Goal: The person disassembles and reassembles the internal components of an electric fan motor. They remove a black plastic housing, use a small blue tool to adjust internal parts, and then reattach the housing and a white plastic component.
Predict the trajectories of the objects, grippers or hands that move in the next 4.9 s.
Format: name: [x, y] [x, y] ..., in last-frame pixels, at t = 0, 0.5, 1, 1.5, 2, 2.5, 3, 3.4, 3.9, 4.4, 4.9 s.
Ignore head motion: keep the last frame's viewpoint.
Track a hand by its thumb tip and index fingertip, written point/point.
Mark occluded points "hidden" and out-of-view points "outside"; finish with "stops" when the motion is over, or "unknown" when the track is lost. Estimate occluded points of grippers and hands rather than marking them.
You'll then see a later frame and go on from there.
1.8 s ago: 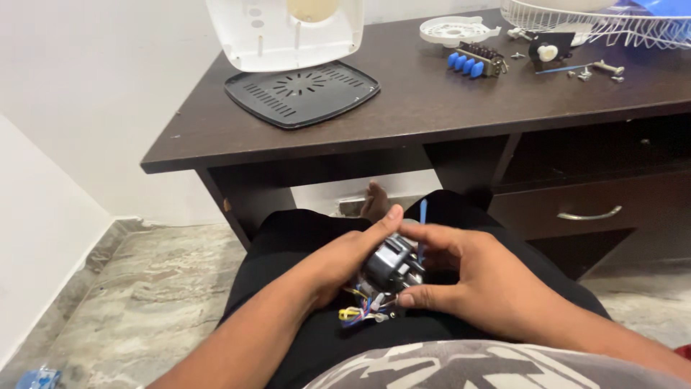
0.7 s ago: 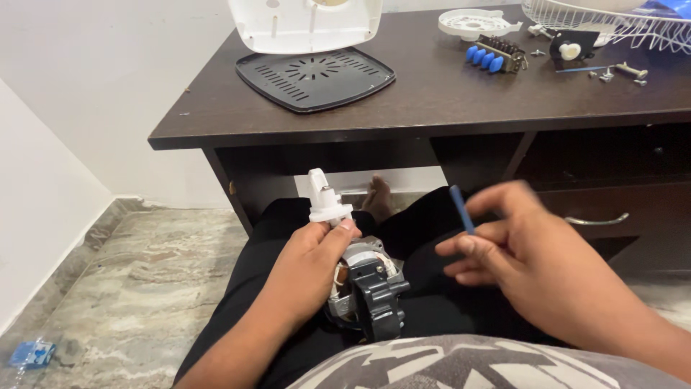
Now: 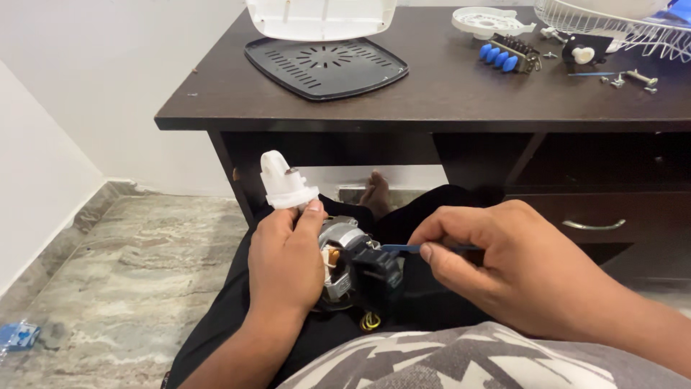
thin blue tool: [416, 249] [400, 248] [395, 247] [399, 250] [394, 250] [398, 249] [398, 251] [388, 244] [391, 247] [390, 259] [392, 263]
left hand: [314, 201]/[322, 220] [321, 202]/[321, 230] [320, 203]/[318, 225] [322, 204]/[321, 229] [324, 203]/[321, 226] [324, 204]/[321, 227] [323, 206]/[322, 230] [319, 206]/[314, 223] [323, 212]/[316, 221] [327, 216]/[317, 216] [335, 216]/[324, 218]
right hand: [422, 257]/[422, 253] [415, 263]/[416, 249] [419, 273]/[423, 257] [417, 253]/[425, 281] [399, 261]/[433, 280] [406, 263]/[433, 284] [407, 265]/[433, 286] [402, 258]/[422, 267] [409, 251]/[426, 286] [407, 255]/[421, 277] [403, 263]/[417, 283]

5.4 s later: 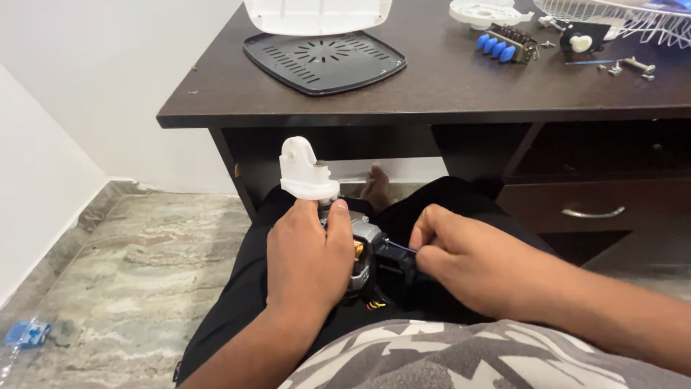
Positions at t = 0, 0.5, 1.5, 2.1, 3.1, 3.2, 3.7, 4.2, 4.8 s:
thin blue tool: [404, 249] [396, 246] [398, 243] [403, 250] [522, 103] [516, 78] [489, 80] stops
left hand: [342, 202]/[332, 209] [345, 203]/[332, 211] [363, 215]/[330, 193] [372, 223]/[340, 207] [330, 192]/[335, 203] [331, 192]/[335, 204] [334, 190]/[339, 207] stops
right hand: [420, 256]/[416, 250] [440, 270]/[421, 250] [401, 236]/[425, 266] [410, 245]/[428, 266] [525, 119]/[520, 120] [520, 93]/[525, 86] [519, 74]/[525, 57] [605, 69]/[614, 66] [591, 72]/[601, 62]

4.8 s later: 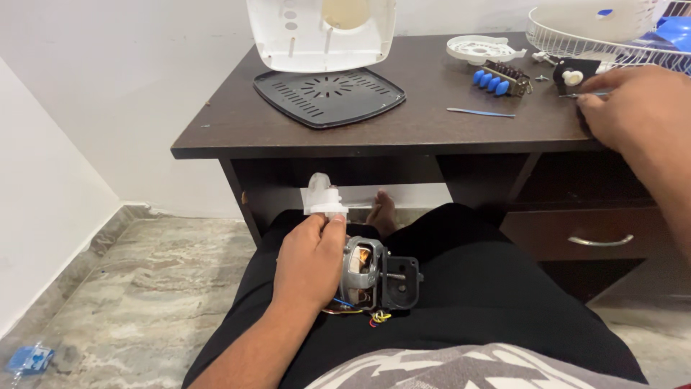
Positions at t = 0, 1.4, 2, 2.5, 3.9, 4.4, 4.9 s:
fan motor with black housing and white bracket: [363, 270] [346, 264] [396, 305] [402, 307] [395, 313] [398, 311] [403, 313]
left hand: [337, 216]/[338, 235] [313, 212]/[331, 221] [383, 235]/[398, 259] [400, 275]/[416, 263] [388, 264]/[408, 266] [408, 259]/[426, 273] [419, 258]/[438, 277]
right hand: [582, 101]/[591, 92] [583, 103]/[583, 101] [605, 133]/[592, 127] [594, 131]/[591, 128] [448, 297]/[421, 278] [431, 285]/[413, 271] [448, 290]/[439, 282]

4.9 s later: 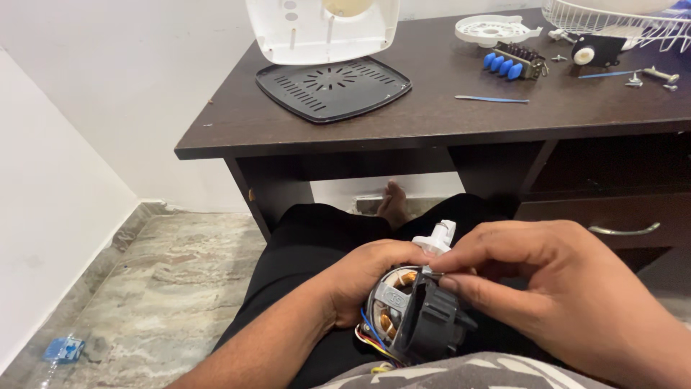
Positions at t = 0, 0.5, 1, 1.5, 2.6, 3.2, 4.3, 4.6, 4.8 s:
fan motor with black housing and white bracket: [410, 309] [415, 310] [416, 310] [419, 311] [425, 316] [473, 321] [475, 325] stops
left hand: [426, 254]/[446, 272] [431, 254]/[445, 278] [432, 252]/[447, 277] [436, 240]/[448, 276] [440, 237]/[457, 272] [496, 237]/[468, 279] [481, 221]/[442, 301] stops
right hand: [455, 286]/[446, 278] [446, 287]/[436, 275] [449, 290]/[441, 280] [448, 296]/[440, 294] [451, 297]/[426, 288] [531, 323]/[505, 302] [528, 313]/[525, 306] [519, 299]/[524, 304] [519, 295]/[526, 313]

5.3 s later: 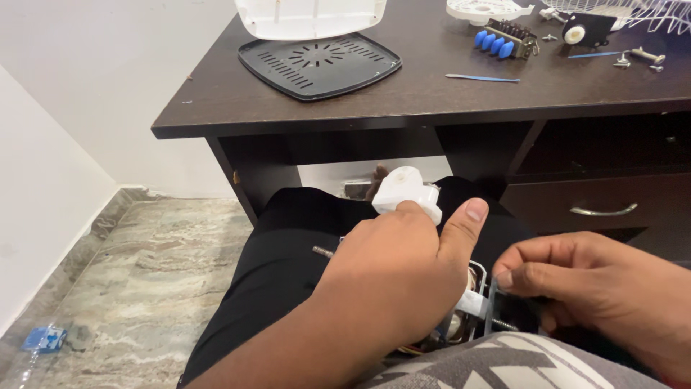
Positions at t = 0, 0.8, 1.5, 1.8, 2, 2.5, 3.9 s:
fan motor with black housing and white bracket: [466, 305] [433, 286] [436, 284] [425, 271] [423, 235] [424, 255] [425, 273]
thin blue tool: [483, 78] [483, 78] [483, 78] [483, 78] [483, 78] [483, 78] [530, 127]
left hand: [473, 206]/[425, 273] [466, 309]/[409, 246] [460, 314]/[413, 273] [443, 258]/[425, 263] [420, 204]/[433, 221] [413, 227]/[433, 237] [429, 264]/[444, 250]
right hand: [505, 268]/[506, 289] [518, 306]/[484, 290] [505, 294]/[495, 284] [496, 247]/[494, 245] [481, 194]/[479, 195] [517, 185]/[524, 187] [546, 157]/[543, 134]

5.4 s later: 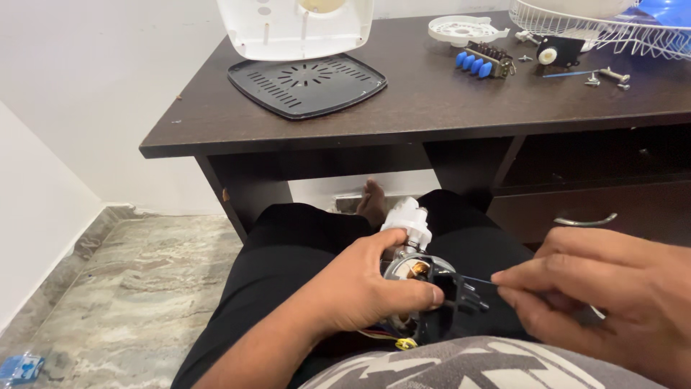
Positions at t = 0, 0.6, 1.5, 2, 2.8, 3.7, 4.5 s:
fan motor with black housing and white bracket: [421, 287] [429, 278] [434, 280] [434, 280] [431, 280] [433, 278] [440, 281]
thin blue tool: [486, 282] [493, 286] [491, 293] [518, 303] [504, 288] [494, 286] [497, 294]
left hand: [433, 299]/[415, 253] [454, 304]/[405, 237] [456, 310]/[401, 221] [457, 310]/[396, 222] [448, 306]/[400, 243] [460, 302]/[393, 217] [458, 308]/[405, 230]
right hand: [515, 306]/[504, 280] [529, 299]/[531, 290] [525, 304]/[522, 299] [543, 330]/[483, 295] [543, 311]/[517, 283] [526, 310]/[503, 285] [510, 323]/[487, 294]

